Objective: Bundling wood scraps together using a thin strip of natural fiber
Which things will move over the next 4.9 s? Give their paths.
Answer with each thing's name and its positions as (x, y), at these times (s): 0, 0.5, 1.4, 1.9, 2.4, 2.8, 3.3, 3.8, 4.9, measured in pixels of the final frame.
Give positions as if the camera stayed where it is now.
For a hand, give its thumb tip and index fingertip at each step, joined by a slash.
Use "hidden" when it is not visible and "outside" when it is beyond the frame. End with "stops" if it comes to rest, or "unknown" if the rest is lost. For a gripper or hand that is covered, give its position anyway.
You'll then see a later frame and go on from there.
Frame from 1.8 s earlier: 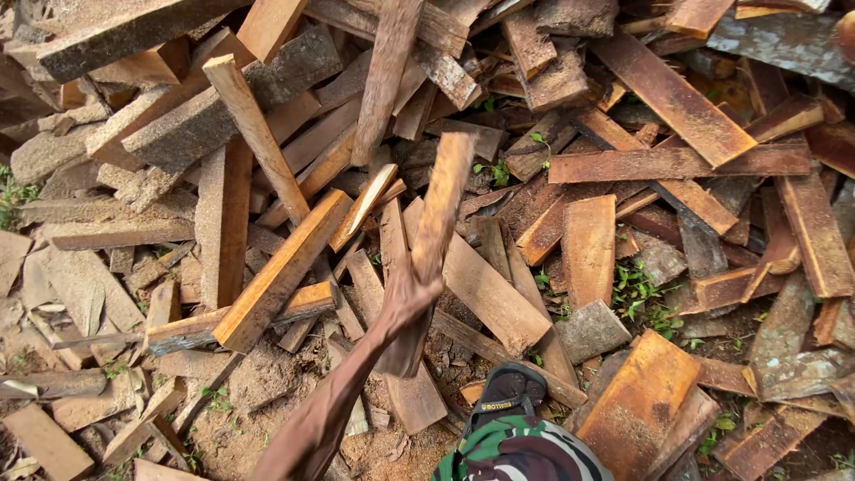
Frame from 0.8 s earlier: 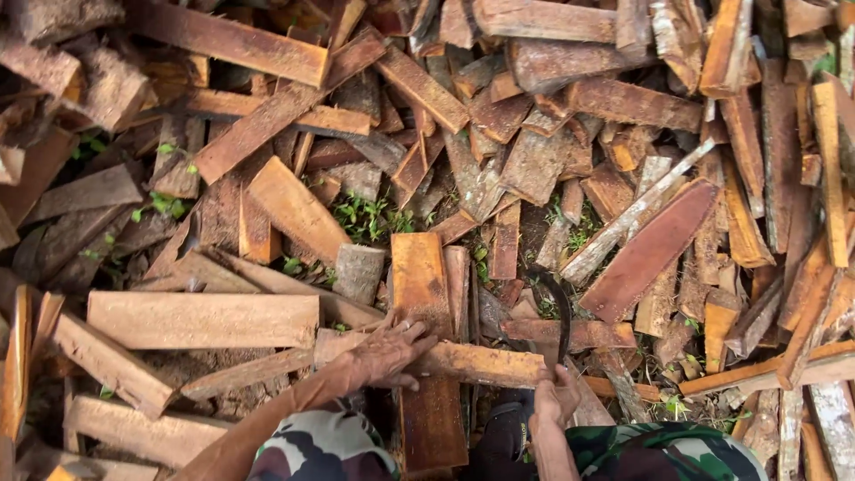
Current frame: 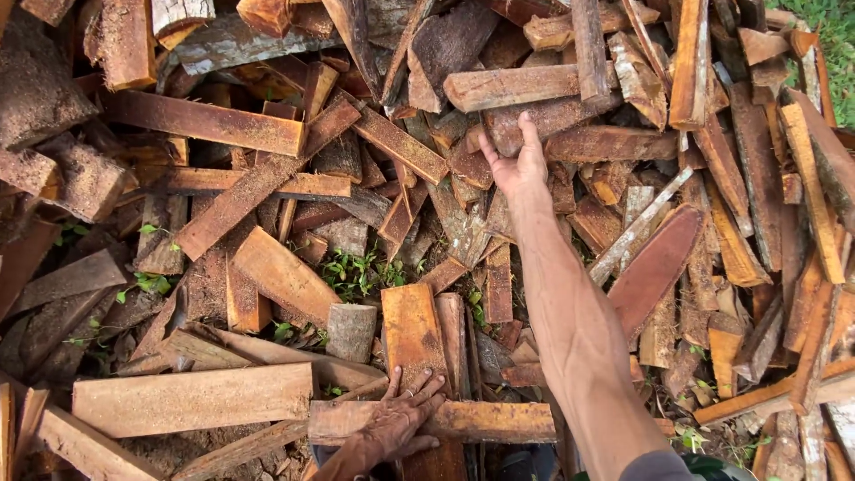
orange-brown split wood stick: (430, 422) (438, 425) (418, 400) (462, 387) (462, 387) (462, 387) (462, 387) hidden hidden
wide slab with grey bark: (550, 118) (586, 306) (465, 369) (412, 380) (398, 416) (405, 404) (415, 409) (415, 410) (407, 417)
narrow dark brown plank: (524, 86) (542, 304) (495, 370) (495, 370) (495, 370) (497, 313) (454, 353) (410, 387) (415, 394)
left hand: (432, 443)/(443, 394) (429, 425)/(434, 374) (391, 422)/(402, 379) (349, 361)/(350, 358) (309, 379)/(283, 366) (317, 387)/(293, 384) (312, 391)/(293, 394) (312, 359)/(303, 376) (310, 366)/(305, 369)
right hand: (526, 119)/(523, 123) (564, 356)/(576, 344) (506, 463)/(520, 412) (486, 456)/(483, 418) (477, 456)/(464, 420) (452, 309)/(502, 303) (507, 394)/(488, 346) (480, 387)/(464, 366) (527, 381)/(542, 367)

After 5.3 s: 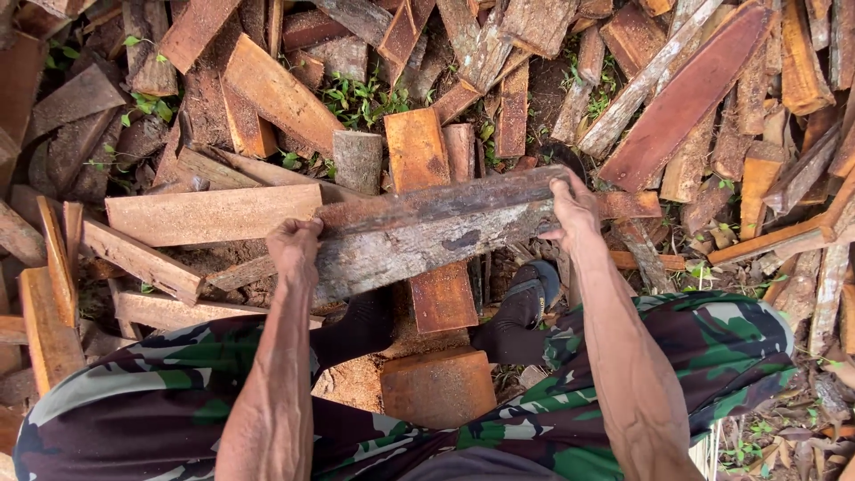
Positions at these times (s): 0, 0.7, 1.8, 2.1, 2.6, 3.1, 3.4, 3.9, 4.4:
wide slab with grey bark: (434, 243) (431, 253) (451, 247) (441, 242) (446, 251) (439, 244) (426, 246) stops
narrow dark brown plank: (438, 202) (429, 220) (440, 221) (436, 216) (435, 224) (434, 218) (411, 205) (413, 175) (413, 175)
reddish plank with white-patched bark: hidden hidden outside outside outside (633, 159) (533, 210) (458, 256) (440, 237)
left hand: (319, 224)/(317, 226) (303, 233)/(309, 243) (445, 257)/(417, 203) (444, 255)/(413, 204) (445, 262)/(413, 211) (450, 245)/(426, 196) (439, 187)/(392, 127) (393, 232)/(388, 204) (412, 266)/(396, 236)
right hand: (551, 181)/(561, 170) (540, 184)/(544, 187) (595, 95)/(611, 86) outside (638, 48)/(653, 46) (648, 251)/(643, 226) (610, 355)/(583, 292) (657, 287)/(551, 285) (565, 188)/(573, 180)

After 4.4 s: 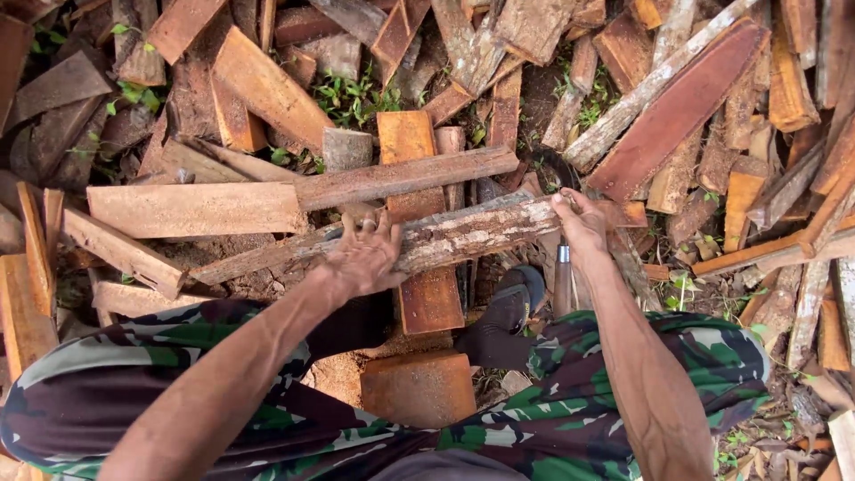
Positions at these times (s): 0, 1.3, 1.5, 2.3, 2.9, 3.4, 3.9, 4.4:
narrow dark brown plank: (403, 178) (399, 208) (399, 213) (417, 224) (425, 211) (389, 209) (371, 218) hidden
reddish plank with white-patched bark: (430, 242) (433, 246) (432, 246) (424, 265) (431, 257) (416, 245) stops
thin grey-brown wood slat: hidden hidden hidden hidden hidden (401, 111) (385, 201) (381, 205)
left hand: (400, 272)/(384, 241) (392, 275)/(380, 238) (391, 273)/(383, 238) (401, 291)/(380, 239) (391, 280)/(389, 233) (391, 259)/(390, 217) (394, 261)/(402, 218) (422, 261)/(398, 196)
right hand: (556, 197)/(565, 190) (421, 209)/(420, 197) (422, 217)/(425, 213) outside outside (488, 185)/(491, 150) (460, 213)/(458, 185) (455, 214)/(441, 183)

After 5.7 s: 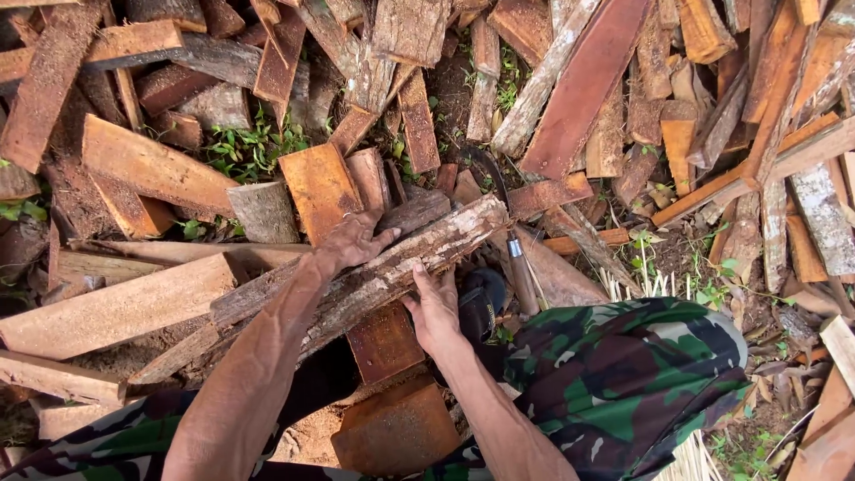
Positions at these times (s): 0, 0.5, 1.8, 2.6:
reddish plank with white-patched bark: (394, 271) (390, 275) (324, 291) (354, 289)
left hand: (395, 237)/(380, 226) (411, 272)/(373, 211) (347, 300)/(346, 241) (365, 286)/(361, 243)
right hand: (414, 259)/(458, 262) (399, 272)/(450, 277) (617, 401)/(636, 387) (778, 344)/(786, 336)

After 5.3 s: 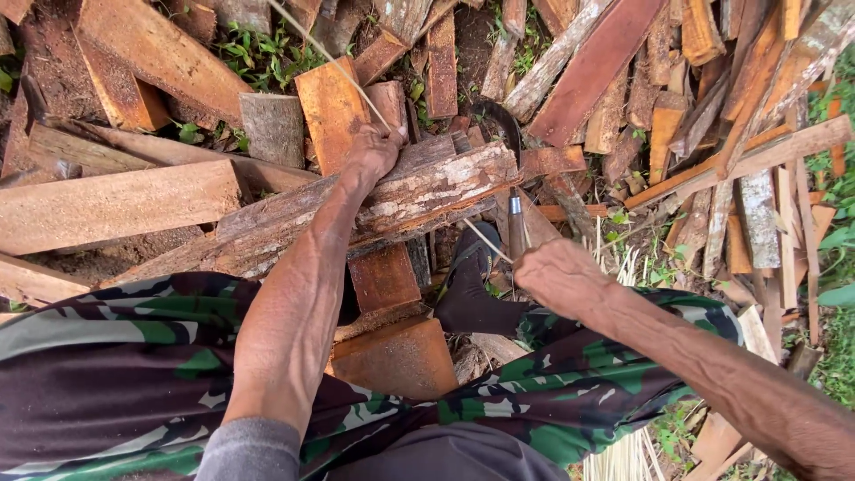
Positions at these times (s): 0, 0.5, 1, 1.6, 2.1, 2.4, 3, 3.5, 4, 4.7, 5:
thin grey-brown wood slat: (337, 191) (347, 190) (350, 202) (345, 190) (339, 192) (339, 190) (346, 191) (343, 187) (342, 183) (345, 178) (340, 176)
thin pale fiber strip: (461, 220) (454, 255) (463, 240) (443, 240) (420, 178) (418, 186) (419, 170) (420, 198) (411, 181) (419, 190) (419, 187)
left hand: (382, 133)/(381, 131) (405, 143)/(398, 149) (383, 136)/(382, 130) (404, 141)/(412, 134) (407, 149)/(405, 151) (423, 165)/(412, 141) (431, 167)/(406, 139) (430, 159)/(414, 132) (415, 161)/(417, 125) (416, 160)/(421, 157) (414, 157)/(419, 154)
right hand: (531, 270)/(536, 282) (555, 300)/(546, 277) (478, 276)/(470, 267) (476, 310)/(468, 303) (428, 140)/(446, 148) (416, 146)/(430, 145) (545, 109)/(542, 115) (446, 242)/(443, 243) (416, 209)/(404, 199) (428, 237)/(414, 211) (432, 247)/(416, 239)

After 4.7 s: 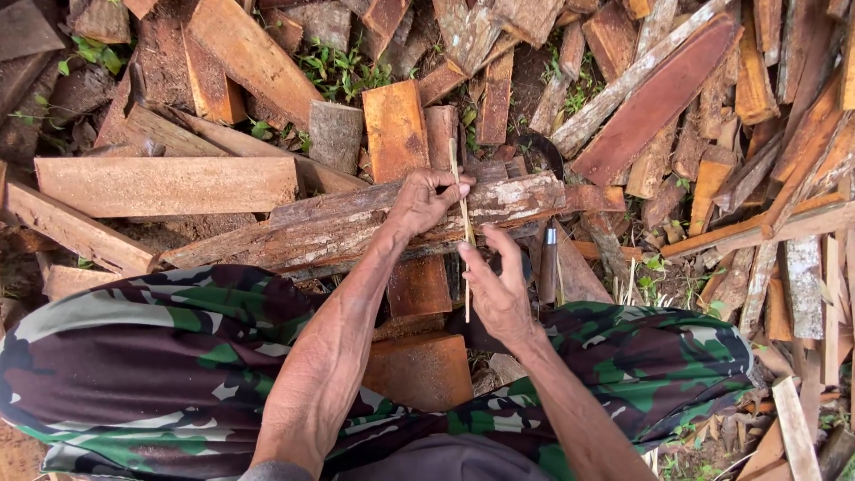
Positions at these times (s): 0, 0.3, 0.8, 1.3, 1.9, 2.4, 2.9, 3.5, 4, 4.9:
reddish plank with white-patched bark: (412, 227) (408, 224) (402, 229) (402, 229) (402, 229) (402, 229) (402, 229) (402, 229) (401, 235) (397, 237)
thin pale fiber strip: (465, 220) (464, 218) (473, 220) (458, 210) (457, 225) (443, 228) (432, 223) (476, 201) (448, 220) (460, 217)
left hand: (464, 190)/(469, 188) (462, 188)/(467, 186) (426, 179)/(434, 172) (425, 158)/(437, 174) (426, 161)/(436, 175) (423, 157)/(431, 179) (422, 138)/(424, 167) (467, 184)/(468, 201) (458, 246)/(456, 220) (468, 237)/(470, 226)
right hand: (469, 268)/(460, 242) (471, 277)/(457, 268) (539, 169)/(521, 160) (481, 217)/(458, 205) (511, 129)/(489, 122) (477, 213)/(466, 194) (452, 218)/(439, 199) (451, 215)/(441, 209) (439, 201)/(436, 213) (484, 233)/(464, 202)

